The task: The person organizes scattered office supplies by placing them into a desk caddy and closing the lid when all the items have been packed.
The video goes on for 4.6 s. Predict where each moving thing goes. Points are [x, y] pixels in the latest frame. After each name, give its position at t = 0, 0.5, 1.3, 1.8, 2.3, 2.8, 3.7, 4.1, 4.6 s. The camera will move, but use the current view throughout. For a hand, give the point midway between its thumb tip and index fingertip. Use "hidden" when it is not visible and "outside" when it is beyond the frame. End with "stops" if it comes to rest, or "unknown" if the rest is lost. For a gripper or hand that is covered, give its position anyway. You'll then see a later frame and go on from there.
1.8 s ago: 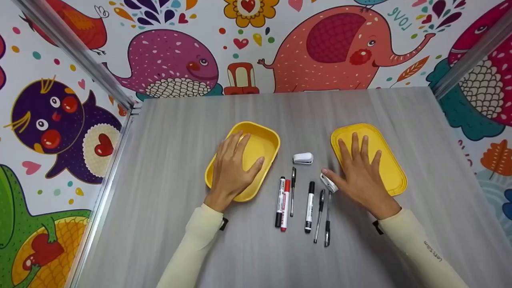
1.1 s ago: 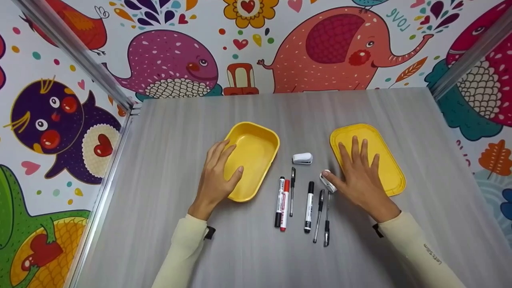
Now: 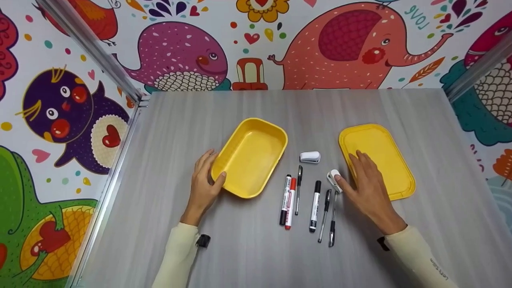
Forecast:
right hand: [343, 171] [340, 174] [338, 176] [337, 179] [337, 181] [339, 184] [339, 187] stops

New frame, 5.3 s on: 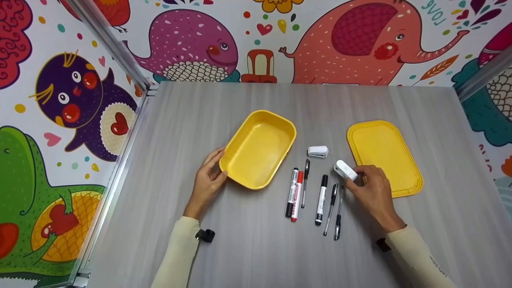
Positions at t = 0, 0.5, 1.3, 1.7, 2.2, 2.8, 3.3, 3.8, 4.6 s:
white mini stapler: [346, 170] [342, 167] [335, 163] [335, 163] [335, 162] [333, 161] [328, 158] [322, 155] [312, 152]
right hand: [350, 180] [347, 176] [340, 172] [341, 172] [340, 172] [338, 169] [331, 166] [326, 163] [316, 159]

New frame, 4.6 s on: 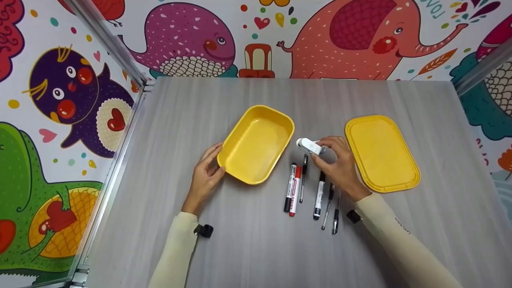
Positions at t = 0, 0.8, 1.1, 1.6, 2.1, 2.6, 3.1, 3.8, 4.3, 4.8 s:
white mini stapler: [310, 146] [303, 144] [299, 143] [292, 141] [282, 138] [279, 134] [272, 131] [266, 131] [263, 128] [260, 127]
right hand: [314, 154] [307, 152] [303, 151] [295, 149] [286, 144] [283, 141] [277, 138] [269, 137] [266, 136] [263, 134]

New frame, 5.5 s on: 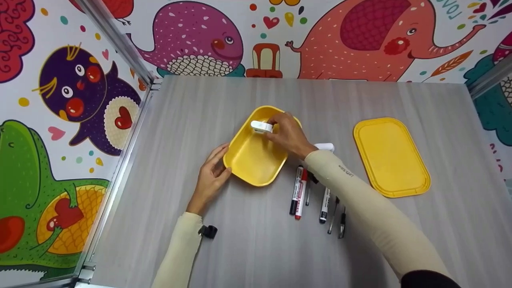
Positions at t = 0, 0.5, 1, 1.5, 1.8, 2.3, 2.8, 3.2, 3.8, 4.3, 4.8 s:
right hand: [265, 134] [263, 134] [265, 139] [267, 139] [270, 133] [284, 132] [298, 139] [307, 143] [314, 151] [323, 154] [324, 156]

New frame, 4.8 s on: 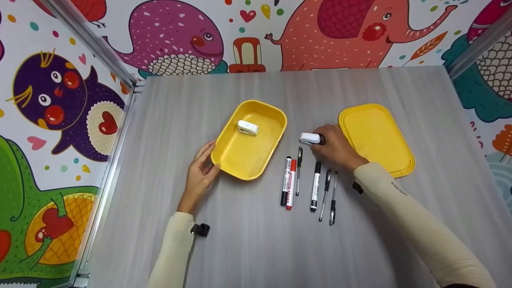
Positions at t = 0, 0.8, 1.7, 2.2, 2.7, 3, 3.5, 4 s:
white mini stapler: [310, 138] [310, 138] [311, 134] [308, 130] [297, 125] [288, 125] [277, 124] [271, 124]
right hand: [311, 146] [312, 145] [314, 139] [310, 136] [298, 131] [290, 131] [279, 130] [272, 129]

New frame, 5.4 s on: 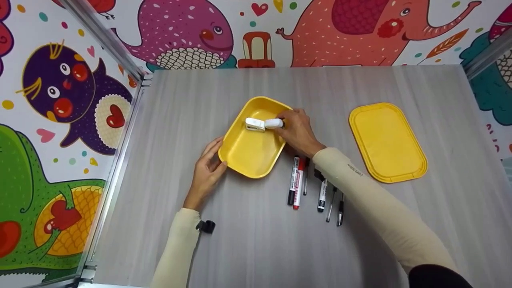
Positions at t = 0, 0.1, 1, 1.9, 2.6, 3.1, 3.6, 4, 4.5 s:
clear pen with black cap: [333, 198] [333, 198] [333, 198] [333, 198] [333, 198] [333, 198] [333, 198] [331, 200] [335, 210]
right hand: [274, 128] [274, 130] [299, 124] [321, 141] [326, 165] [326, 180] [325, 184] [322, 186] [321, 188]

